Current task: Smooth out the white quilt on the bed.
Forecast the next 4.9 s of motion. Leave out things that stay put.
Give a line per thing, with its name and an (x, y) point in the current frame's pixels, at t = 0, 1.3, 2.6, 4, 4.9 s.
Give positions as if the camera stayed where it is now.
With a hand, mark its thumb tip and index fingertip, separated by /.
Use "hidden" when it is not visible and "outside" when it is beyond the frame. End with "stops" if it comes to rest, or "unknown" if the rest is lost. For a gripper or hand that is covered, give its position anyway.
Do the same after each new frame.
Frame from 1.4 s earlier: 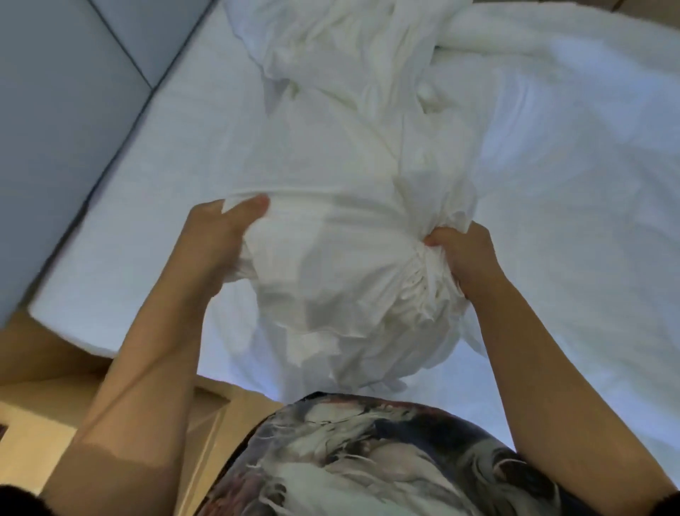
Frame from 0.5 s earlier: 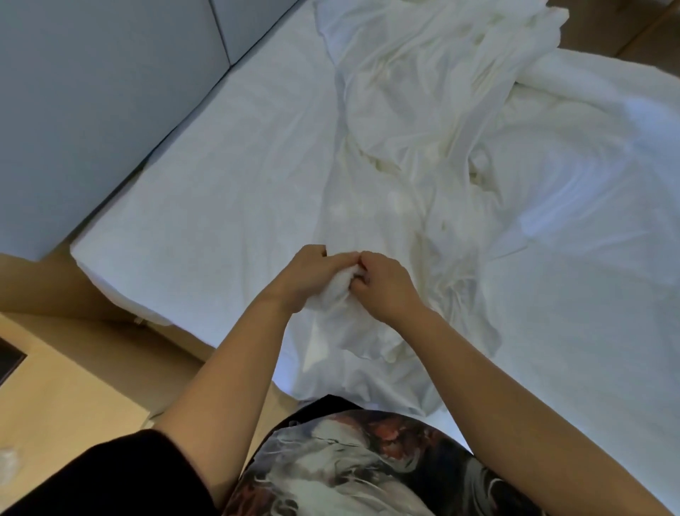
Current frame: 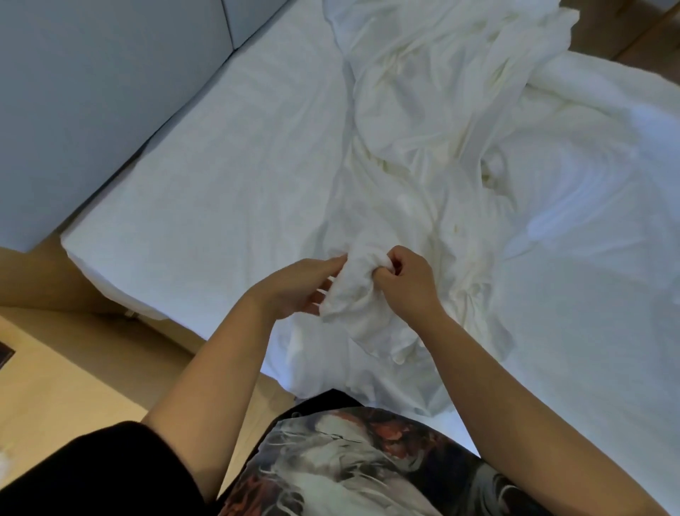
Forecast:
white duvet cover: (414, 202) (414, 205) (325, 188) (414, 118) (468, 164)
left hand: (355, 256)/(354, 285) (342, 261)/(342, 281) (237, 229)/(221, 222) (472, 139)/(465, 133) (545, 233)/(543, 225)
right hand: (381, 268)/(391, 273) (386, 262)/(391, 269) (338, 191)/(361, 167) (476, 134)/(454, 133) (583, 191)/(563, 190)

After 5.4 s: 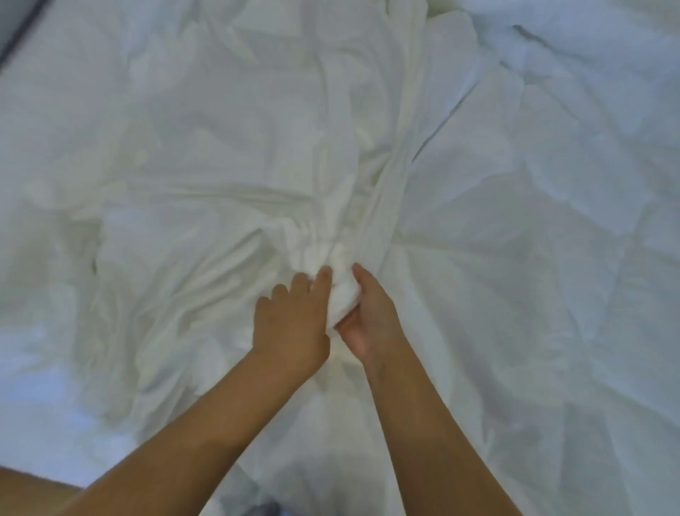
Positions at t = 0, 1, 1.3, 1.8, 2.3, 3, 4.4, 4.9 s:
white duvet cover: (266, 213) (152, 247) (79, 251) (53, 273) (62, 262) (85, 256) (31, 287) (30, 283)
left hand: (323, 311)/(323, 257) (135, 363)/(100, 324) (31, 362)/(39, 330) outside outside outside/(0, 341) outside outside
right hand: (350, 263)/(327, 267) (196, 335)/(260, 314) (50, 378)/(66, 323) (33, 347)/(20, 360) (83, 339)/(56, 354) (73, 292)/(100, 285) outside outside

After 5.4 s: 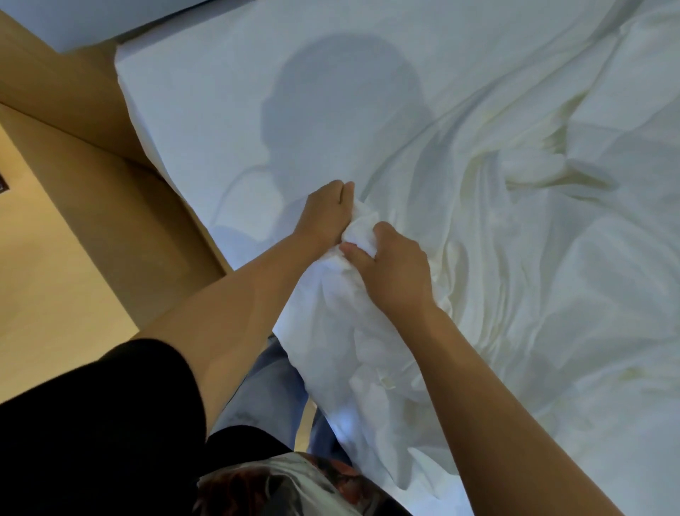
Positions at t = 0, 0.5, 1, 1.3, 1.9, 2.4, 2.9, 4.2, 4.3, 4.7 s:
white duvet cover: (499, 234) (493, 226) (493, 219) (489, 216) (501, 234) (518, 269) (536, 250) (485, 265) (487, 270) (492, 279)
left hand: (346, 182)/(343, 209) (350, 209)/(344, 239) (362, 197)/(349, 213) (355, 180)/(351, 194) (375, 219)/(376, 241) (379, 208)/(356, 228) (341, 187)/(323, 194) (371, 291)/(367, 249) (373, 289)/(368, 249) (380, 251)/(352, 222)
right hand: (344, 234)/(368, 244) (364, 222)/(375, 244) (383, 195)/(374, 195) (362, 194)/(371, 183) (366, 249)/(391, 243) (404, 269)/(450, 283) (371, 253)/(427, 280) (435, 306)/(467, 273) (438, 311)/(463, 277) (482, 351)/(491, 332)

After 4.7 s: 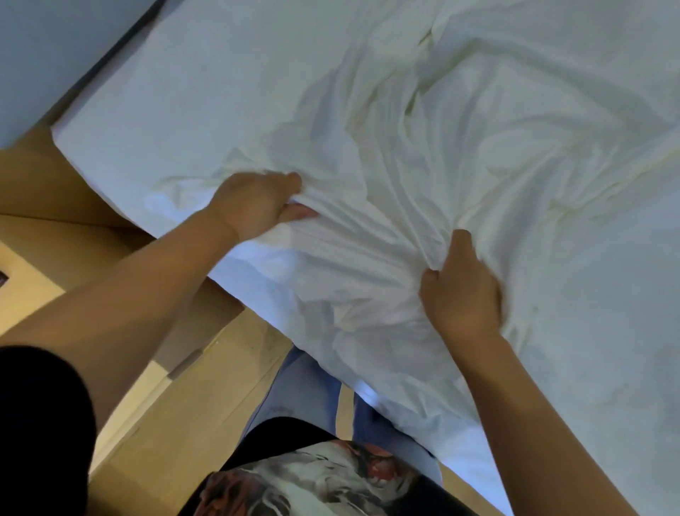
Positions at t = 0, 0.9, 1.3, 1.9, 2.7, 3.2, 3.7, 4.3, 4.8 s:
white duvet cover: (425, 197) (454, 213) (451, 211) (441, 208) (471, 188) (478, 196) (473, 205) (525, 210) (548, 220)
left hand: (319, 211)/(287, 196) (424, 291)/(421, 264) (431, 290)/(425, 256) (403, 249)/(425, 232) (354, 208)/(361, 178) (322, 168)/(347, 146) (401, 291)/(450, 265) (468, 239)/(492, 229) (453, 235)/(476, 213)
right hand: (442, 266)/(446, 246) (439, 284)/(470, 266) (440, 281)/(444, 270) (447, 281)/(456, 269) (476, 301)/(488, 287) (525, 339)/(537, 325) (525, 337)/(514, 322) (586, 311)/(565, 303) (612, 369)/(579, 360)

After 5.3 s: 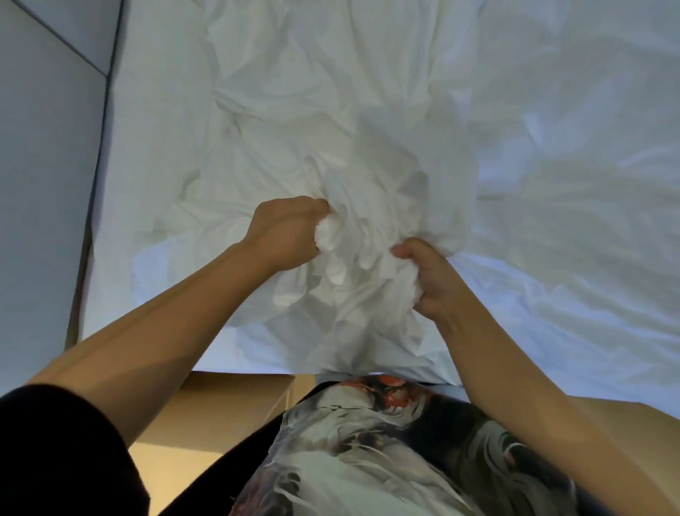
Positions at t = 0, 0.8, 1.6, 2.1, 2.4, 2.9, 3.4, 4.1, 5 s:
white duvet cover: (335, 186) (381, 199) (476, 201) (485, 191) (488, 195) (494, 186) outside (529, 139) (595, 161)
white quilt: (584, 202) (584, 202) (584, 202) (584, 202) (584, 202) (584, 202) outside outside outside
left hand: (318, 232)/(326, 208) (431, 283)/(442, 247) (479, 240)/(477, 239) (467, 230)/(460, 224) (549, 290)/(570, 238) (536, 242)/(565, 207) outside (489, 218)/(482, 167) (577, 178)/(558, 156)
right hand: (379, 253)/(375, 249) (508, 257)/(505, 252) (620, 230)/(612, 219) (633, 237)/(633, 233) (660, 269)/(601, 264) (621, 249)/(595, 251) outside outside outside

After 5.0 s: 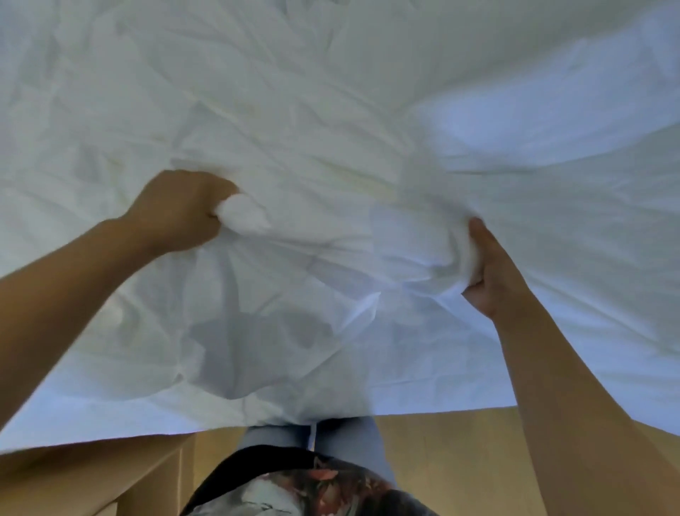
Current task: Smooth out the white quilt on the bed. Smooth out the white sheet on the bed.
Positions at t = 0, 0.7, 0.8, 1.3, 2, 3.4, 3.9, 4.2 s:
white duvet cover: (234, 202) (248, 178) stops
white quilt: (563, 170) (650, 229) stops
left hand: (219, 219)/(235, 198) (340, 268)/(328, 248) (423, 304)/(409, 285) outside outside outside outside outside
right hand: (469, 219)/(444, 214) (494, 329)/(495, 326) (539, 368)/(539, 357) outside outside outside outside outside

